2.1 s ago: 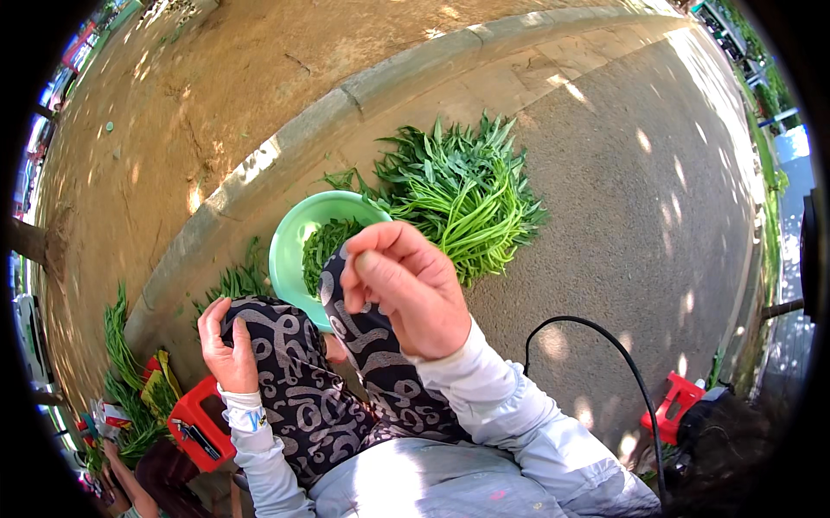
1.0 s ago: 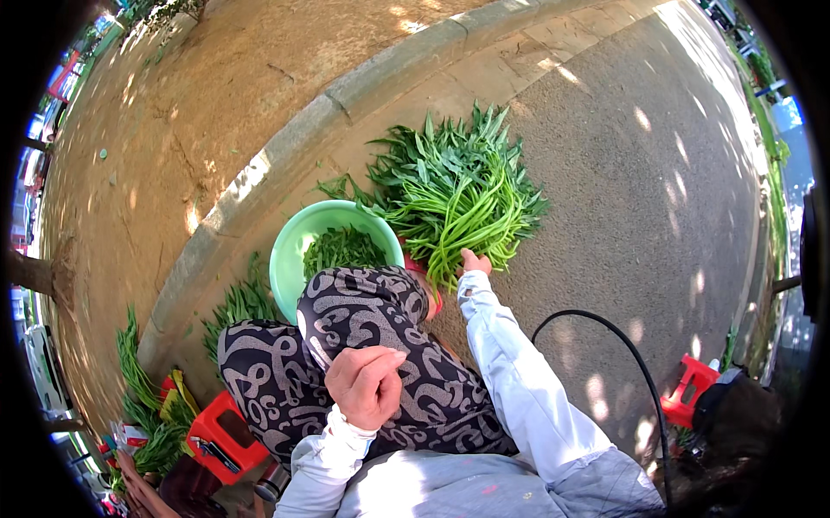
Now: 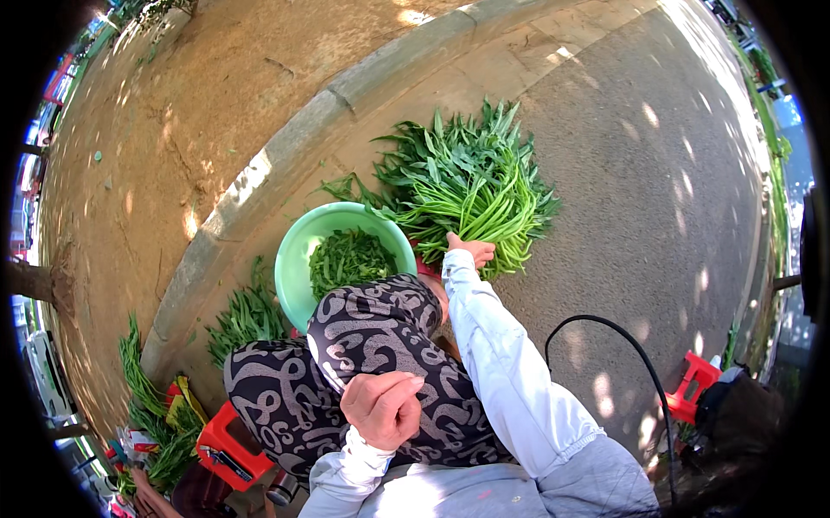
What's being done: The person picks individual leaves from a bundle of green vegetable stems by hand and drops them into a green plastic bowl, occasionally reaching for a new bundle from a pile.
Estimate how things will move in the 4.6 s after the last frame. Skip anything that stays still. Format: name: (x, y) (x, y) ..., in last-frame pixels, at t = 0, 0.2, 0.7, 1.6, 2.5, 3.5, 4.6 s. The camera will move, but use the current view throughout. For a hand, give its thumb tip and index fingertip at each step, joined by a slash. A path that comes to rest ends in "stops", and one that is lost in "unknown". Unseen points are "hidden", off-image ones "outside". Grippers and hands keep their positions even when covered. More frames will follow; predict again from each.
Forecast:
bundle of water spinach stems: (482, 207) (481, 208) (488, 210) (506, 208) (376, 143) (212, 449) (229, 451)
left hand: (401, 387)/(415, 380) (398, 388)/(413, 379) (399, 384)/(413, 382) (399, 384)/(414, 381) (481, 442)/(487, 413) (268, 427)/(300, 368) (299, 392)/(291, 376)
right hand: (449, 235)/(486, 248) (455, 240)/(487, 248) (473, 241)/(494, 245) (504, 229)/(516, 225) (363, 78)/(370, 66) (321, 397)/(313, 369) (324, 391)/(325, 384)

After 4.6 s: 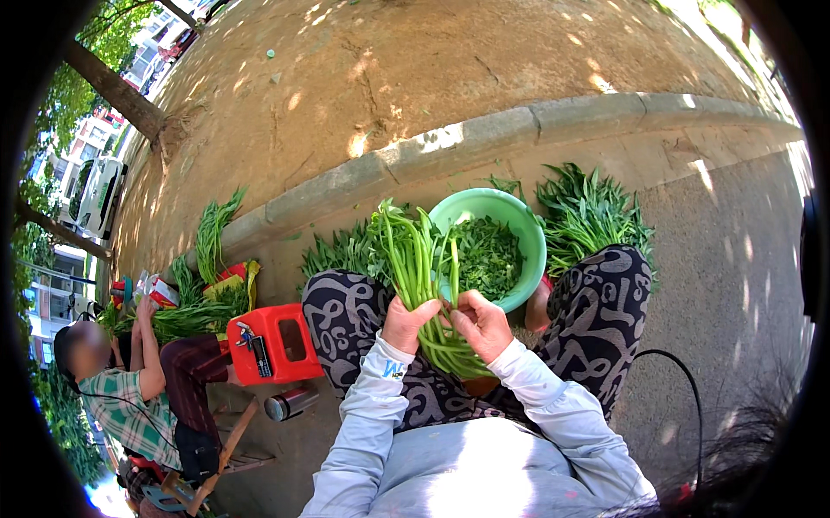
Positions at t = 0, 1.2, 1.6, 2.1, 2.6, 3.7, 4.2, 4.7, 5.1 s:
bundle of water spinach stems: (415, 275) (420, 278) (420, 282) (418, 280) (410, 279) (369, 274) (358, 278) (368, 279) (372, 276)
left hand: (435, 301)/(435, 285) (441, 307)/(438, 284) (434, 308)/(436, 287) (433, 311)/(435, 295) (425, 303)/(429, 287) (376, 296)/(377, 272) (364, 304)/(367, 278) (372, 301)/(376, 276) (378, 300)/(381, 274)
right hand: (457, 311)/(459, 306) (451, 304)/(455, 296) (466, 298)/(465, 280) (450, 298)/(443, 298) (456, 295)/(449, 287) (479, 281)/(480, 269) (478, 281)/(478, 273) (492, 260)/(490, 254) (466, 276)/(455, 270)

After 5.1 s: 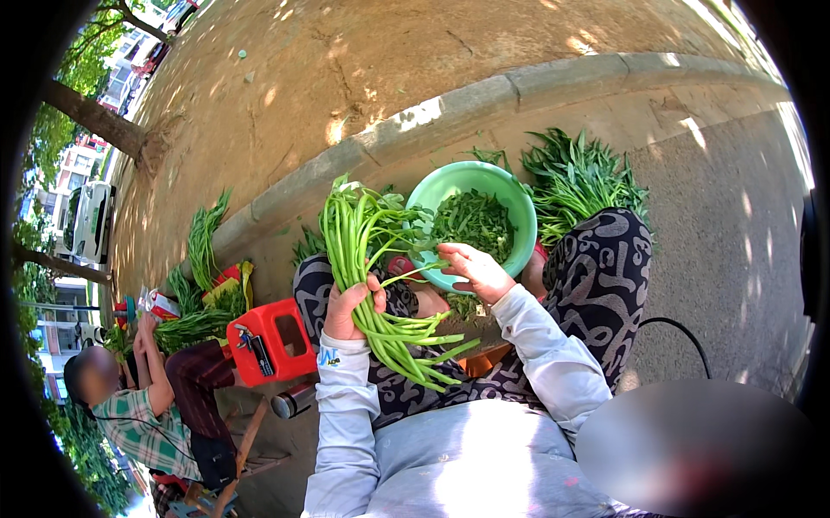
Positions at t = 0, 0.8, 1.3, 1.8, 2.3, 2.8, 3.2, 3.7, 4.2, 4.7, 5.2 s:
bundle of water spinach stems: (354, 264) (349, 269) (355, 264) (357, 264) (363, 264) (363, 264) (367, 264) (374, 263) stops
left hand: (362, 288)/(363, 261) (356, 290)/(357, 263) (362, 286)/(364, 259) (366, 285)/(368, 258) (373, 286)/(376, 257) (372, 284)/(375, 257) (376, 283)/(378, 256) (387, 281)/(388, 258) stops
right hand: (452, 254)/(441, 248) (476, 241)/(475, 236) (445, 268)/(439, 257) (433, 282)/(431, 277) (453, 248)/(453, 249) (433, 272)/(425, 267) (429, 284)/(423, 279) (440, 266)/(438, 261) (435, 269)/(430, 261) (434, 277)/(429, 275) (450, 263)/(453, 252)

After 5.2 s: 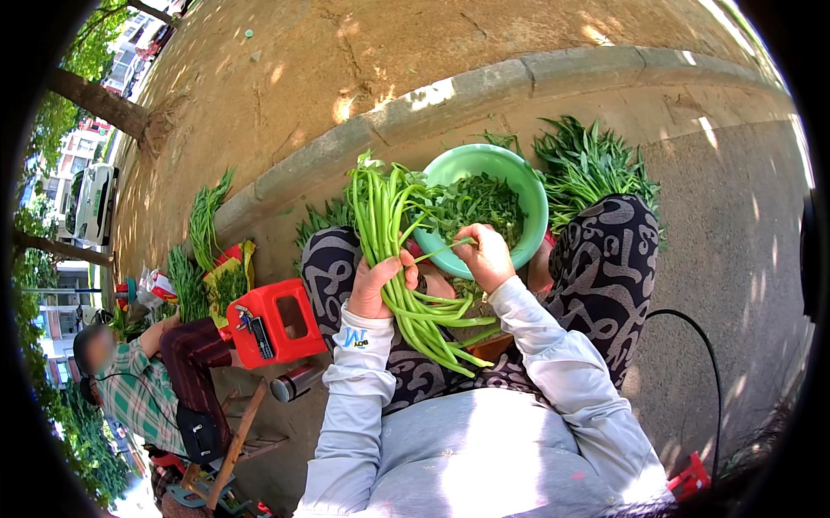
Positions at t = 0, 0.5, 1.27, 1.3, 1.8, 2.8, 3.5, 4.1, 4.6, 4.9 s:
bundle of water spinach stems: (383, 245) (384, 245) (392, 241) (391, 241) (394, 240) (395, 238) (387, 241) (404, 238) stops
small bunch of water spinach stems: hidden hidden hidden hidden hidden (444, 227) (499, 208) (455, 229) (519, 218) (507, 205)
left hand: (395, 261)/(397, 234) (396, 260)/(398, 233) (409, 257)/(413, 235) (408, 255)/(412, 235) (418, 254)/(411, 230) (416, 260)/(415, 233) (405, 249)/(405, 226) (425, 257)/(427, 239) (419, 253)/(419, 243) (416, 252)/(419, 244)
right hand: (457, 246)/(461, 235) (443, 251)/(428, 247) (461, 247)/(472, 225) (465, 248)/(479, 222) (427, 276)/(434, 265) (428, 271)/(436, 251) (478, 217)/(481, 206) (436, 258)/(438, 248) (519, 202)/(522, 193) (501, 193)/(482, 197)

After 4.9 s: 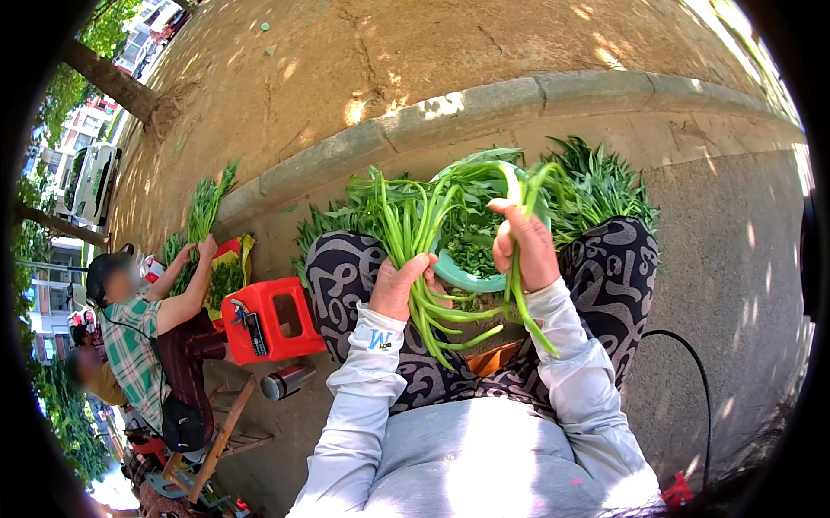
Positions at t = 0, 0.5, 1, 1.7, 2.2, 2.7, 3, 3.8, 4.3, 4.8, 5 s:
bundle of water spinach stems: (410, 243) (419, 246) (389, 244) (397, 242) (421, 242) (413, 243) (403, 243) (418, 246) (399, 246) (412, 243) (418, 243)
small bunch of water spinach stems: (520, 220) (477, 239) (523, 221) (517, 221) (474, 236) (493, 230) (519, 219) (482, 242) (530, 221) (507, 227) (507, 221)
left hand: (427, 259)/(429, 252) (433, 266)/(438, 249) (408, 252)/(408, 235) (422, 253)/(422, 240) (451, 273)/(449, 257) (439, 263)/(440, 249) (428, 256)/(429, 240) (438, 266)/(444, 248) (425, 255)/(424, 234) (433, 268)/(438, 251) (437, 272)/(441, 255)
right hand: (515, 208)/(495, 210) (456, 250)/(451, 250) (513, 220)/(513, 203) (505, 221)/(504, 207) (449, 256)/(448, 250) (475, 239)/(470, 238) (494, 220)/(494, 208) (463, 250)/(461, 248) (520, 216)/(521, 205) (489, 226)/(485, 216) (484, 228)/(481, 215)

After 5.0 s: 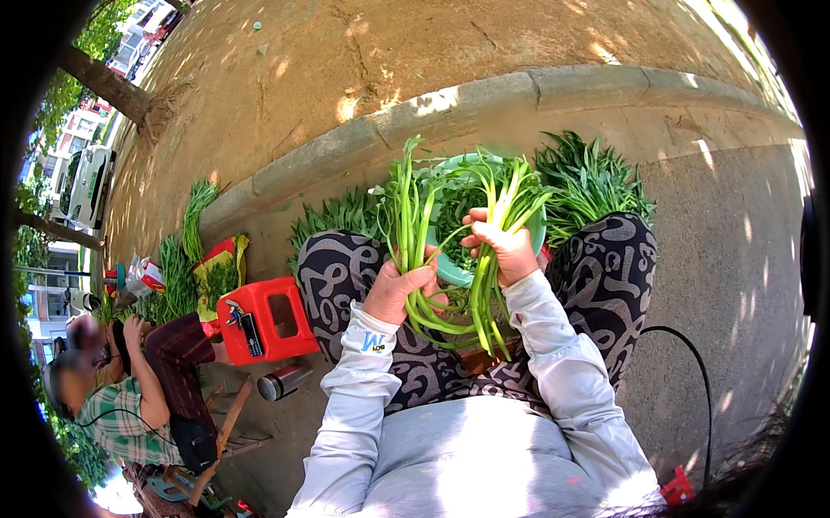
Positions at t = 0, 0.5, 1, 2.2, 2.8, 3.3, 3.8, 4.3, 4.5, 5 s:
bundle of water spinach stems: (411, 241) (393, 241) (398, 242) (393, 241) (396, 241) (397, 241) (396, 242) (402, 241) stops
small bunch of water spinach stems: (502, 218) (488, 224) (500, 221) (488, 222) (483, 224) (505, 218) (484, 225) (488, 222) (499, 218) (484, 222)
left hand: (431, 270)/(435, 253) (412, 256)/(418, 246) (418, 259)/(421, 252) (414, 260)/(418, 254) (415, 260)/(425, 249) (415, 262)/(424, 253) (415, 262)/(422, 252) (420, 264)/(430, 255) stops
right hand: (478, 224)/(475, 211) (467, 243)/(463, 239) (477, 230)/(475, 229) (468, 244)/(464, 238) (468, 248)/(463, 243) (478, 232)/(478, 228) (463, 247)/(459, 240) (466, 245)/(462, 240) (475, 236)/(473, 232) (462, 251)/(458, 242)

